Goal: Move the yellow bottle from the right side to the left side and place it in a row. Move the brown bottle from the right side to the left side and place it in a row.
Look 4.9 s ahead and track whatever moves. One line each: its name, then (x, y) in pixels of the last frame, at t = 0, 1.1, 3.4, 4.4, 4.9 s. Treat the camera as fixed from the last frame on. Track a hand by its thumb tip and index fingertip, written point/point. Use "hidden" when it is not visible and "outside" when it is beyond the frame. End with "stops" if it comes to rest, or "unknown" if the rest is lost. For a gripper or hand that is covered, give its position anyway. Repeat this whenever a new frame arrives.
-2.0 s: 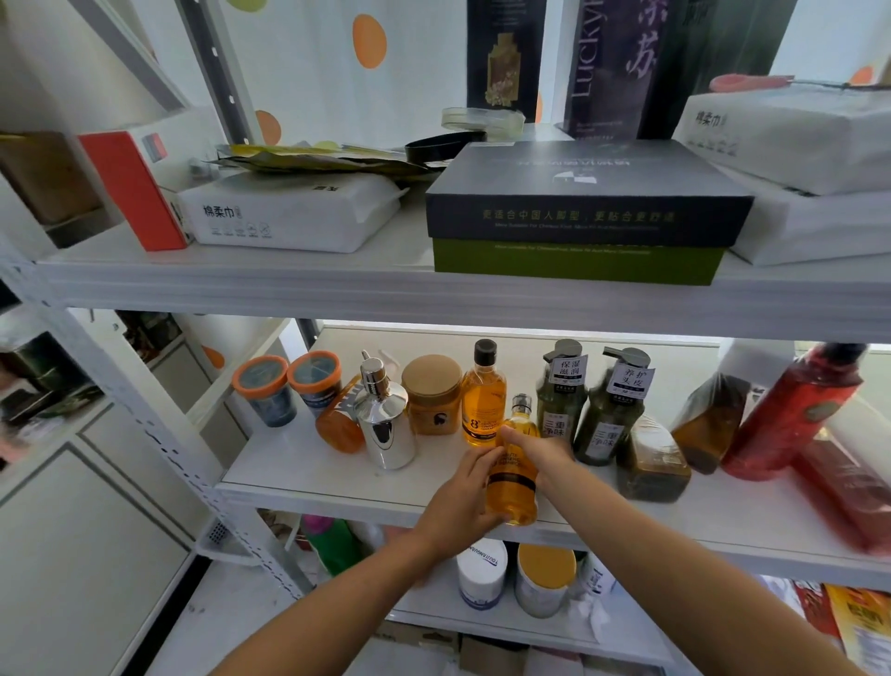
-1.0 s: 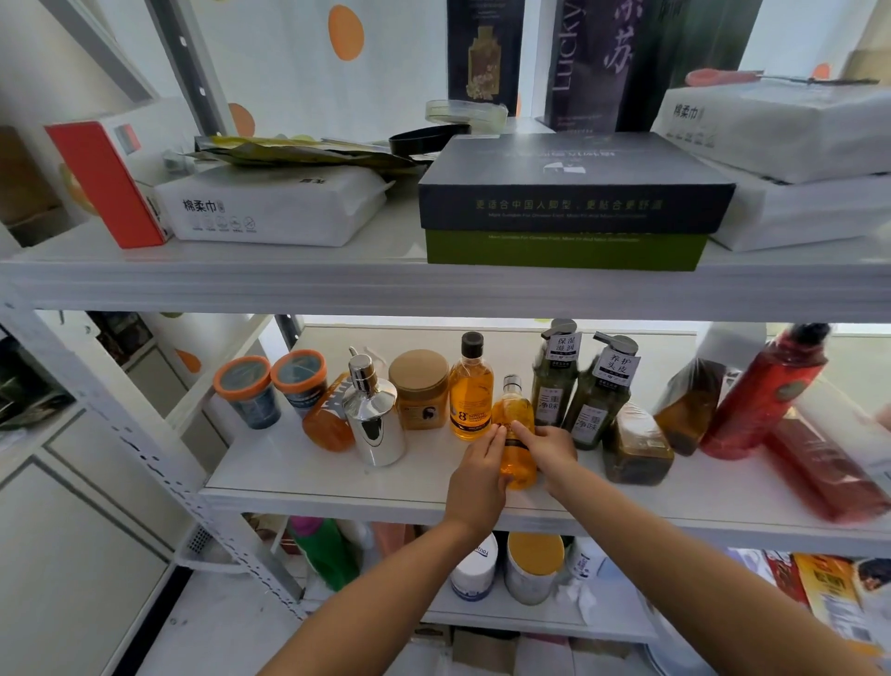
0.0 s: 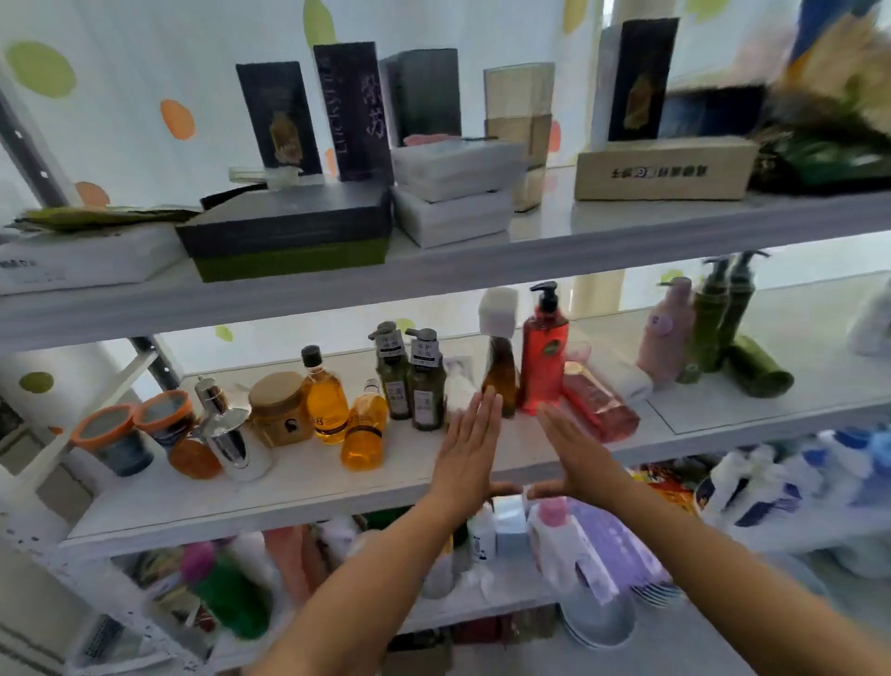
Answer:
left hand: (525, 482)/(494, 394) outside/(890, 316) unknown
right hand: (515, 487)/(536, 404) outside unknown

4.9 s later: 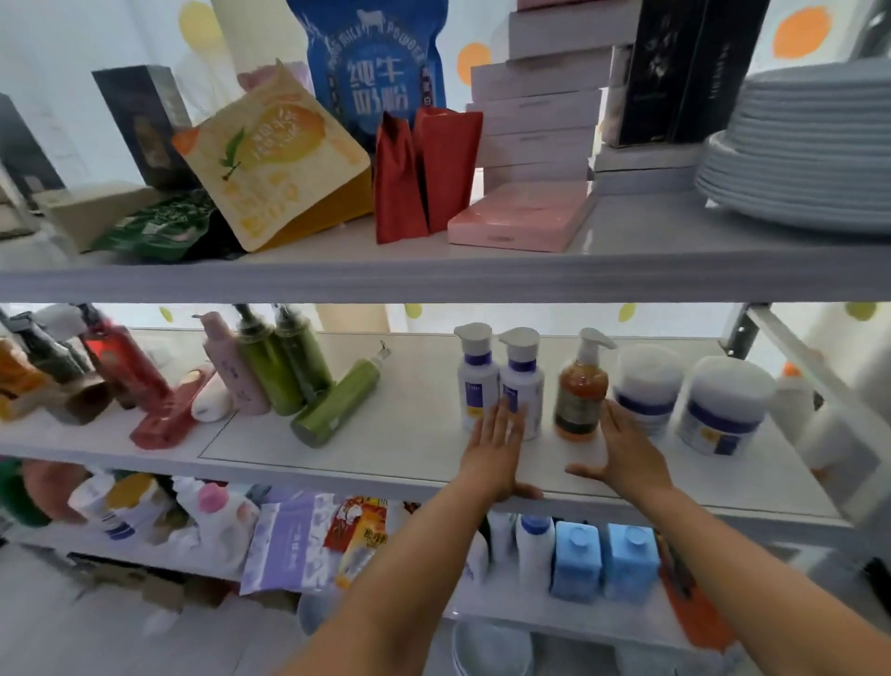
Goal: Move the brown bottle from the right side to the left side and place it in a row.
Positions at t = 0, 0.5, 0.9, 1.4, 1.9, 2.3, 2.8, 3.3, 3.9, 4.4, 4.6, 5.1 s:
brown bottle with white pump: (581, 396) (581, 396) (578, 397) (577, 441) (300, 463) (73, 484) outside outside outside (58, 434) (142, 434) (333, 405)
left hand: (540, 490)/(516, 400) (541, 486)/(518, 396) (532, 483)/(515, 394) (541, 487)/(500, 402) (300, 496)/(314, 461) (54, 505)/(83, 477) outside outside outside (17, 453)/(46, 411) (100, 460)/(131, 413) (315, 428)/(323, 384)
right hand: (559, 469)/(595, 396) (555, 449)/(602, 383) (559, 392)/(595, 357) (569, 438)/(594, 391) (245, 468)/(287, 420) (8, 492)/(34, 443) outside outside outside outside/(53, 392) (81, 429)/(138, 393) (282, 409)/(325, 366)

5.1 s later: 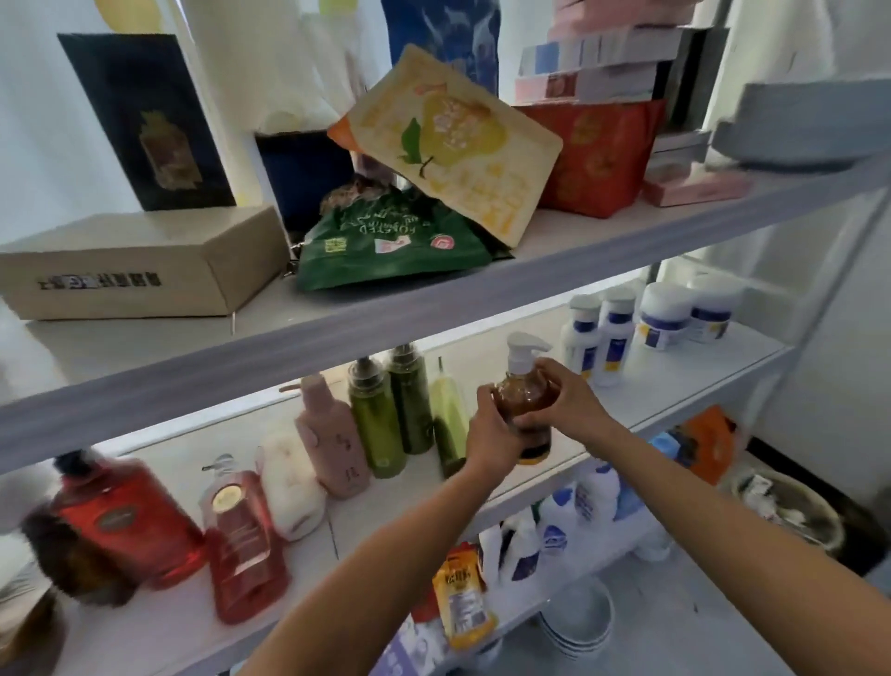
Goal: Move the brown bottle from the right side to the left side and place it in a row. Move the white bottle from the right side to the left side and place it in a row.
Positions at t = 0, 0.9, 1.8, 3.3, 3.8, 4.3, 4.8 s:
brown bottle with white pump: (525, 410) (523, 378) stops
white pump bottle with blue label: (581, 343) (581, 343) (587, 346) (668, 303) stops
white pump bottle with blue label: (614, 339) (614, 339) (625, 335) (704, 285) stops
white jar with blue band: (663, 316) (663, 316) (663, 316) (676, 313) (679, 316) (678, 322) (686, 316)
left hand: (548, 430)/(506, 393) (555, 410)/(492, 391) (595, 364)/(563, 351) (687, 313)/(673, 281) (696, 303)/(675, 283) (702, 296)/(667, 282) (699, 304)/(671, 297)
right hand: (514, 426)/(523, 369) (561, 395)/(552, 354) (611, 358)/(616, 331) (714, 310)/(702, 283) stops

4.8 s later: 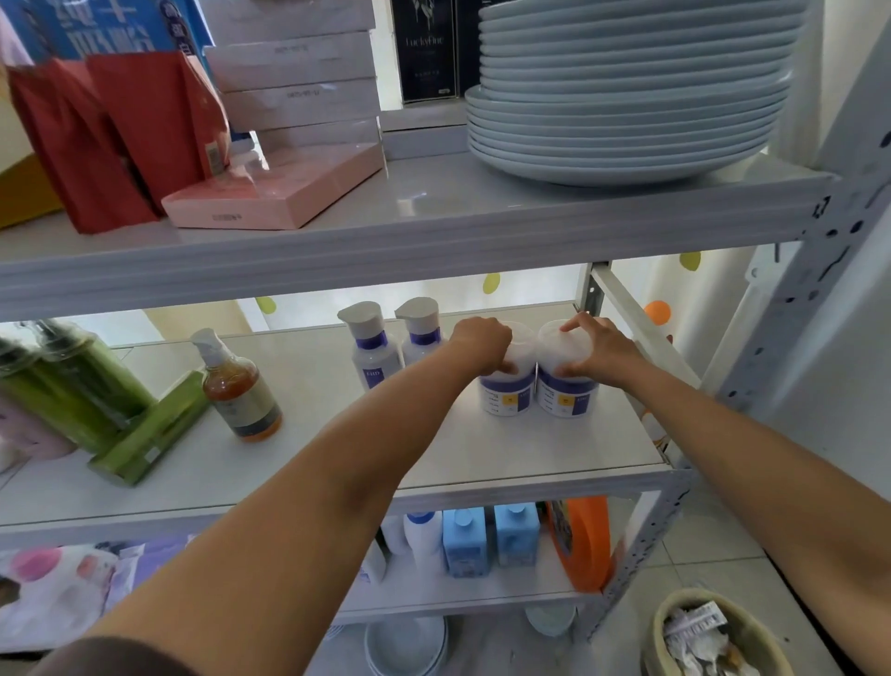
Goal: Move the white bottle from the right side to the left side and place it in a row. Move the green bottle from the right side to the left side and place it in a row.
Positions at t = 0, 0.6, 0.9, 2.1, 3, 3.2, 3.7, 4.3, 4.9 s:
brown bottle with white pump: (241, 396) (241, 396) (241, 396) (241, 396) (241, 396) (241, 397) (326, 380) stops
white pump bottle with blue label: (422, 343) (422, 343) (422, 343) (429, 364) (423, 356) stops
green pump bottle: (153, 428) (153, 428) (153, 428) (153, 428) (153, 428) (153, 428) (153, 428) (153, 428) (182, 424)
left hand: (515, 364)/(491, 344) (505, 366)/(496, 332) (501, 367)/(499, 324) (396, 365)/(382, 341) (215, 432)/(179, 402) (233, 412)/(218, 373) (331, 392)/(322, 358) (196, 396)/(190, 385) (172, 447)/(156, 429)
right hand: (554, 373)/(565, 329) (541, 360)/(561, 326) (550, 368)/(561, 332) (427, 339)/(442, 296) (227, 382)/(221, 320) (222, 372)/(218, 323) (316, 323)/(316, 333) (212, 349)/(218, 337) (147, 424)/(211, 432)

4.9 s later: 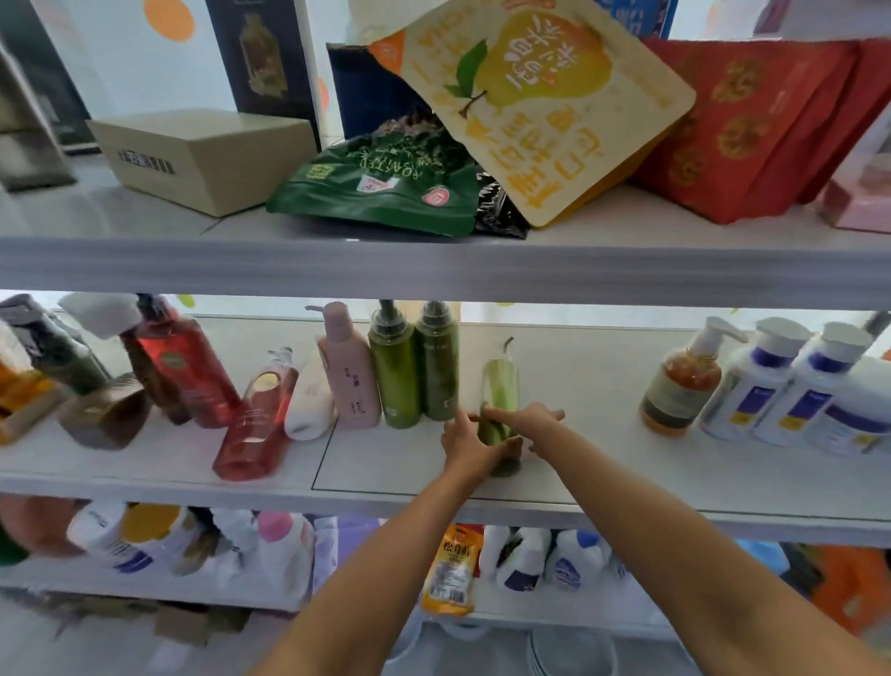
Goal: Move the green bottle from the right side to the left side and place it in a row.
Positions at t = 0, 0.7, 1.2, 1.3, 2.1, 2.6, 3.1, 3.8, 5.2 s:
green pump bottle: (500, 413) (542, 419) (572, 413) (575, 413) (585, 379) (595, 372) (596, 373) (613, 375) (616, 344)
left hand: (521, 437)/(476, 415) (497, 435)/(501, 415) (517, 434)/(525, 413) (527, 432)/(530, 412) (602, 422)/(566, 382) (584, 410)/(564, 378) (603, 415)/(577, 379) (611, 407)/(593, 375) (412, 380)/(390, 373)
right hand: (481, 409)/(522, 424) (515, 411)/(568, 389) (536, 416)/(581, 377) (549, 414)/(580, 384) (573, 357)/(584, 326) (604, 349)/(599, 315) (599, 342)/(600, 311) (593, 355)/(622, 320) (416, 332)/(439, 291)

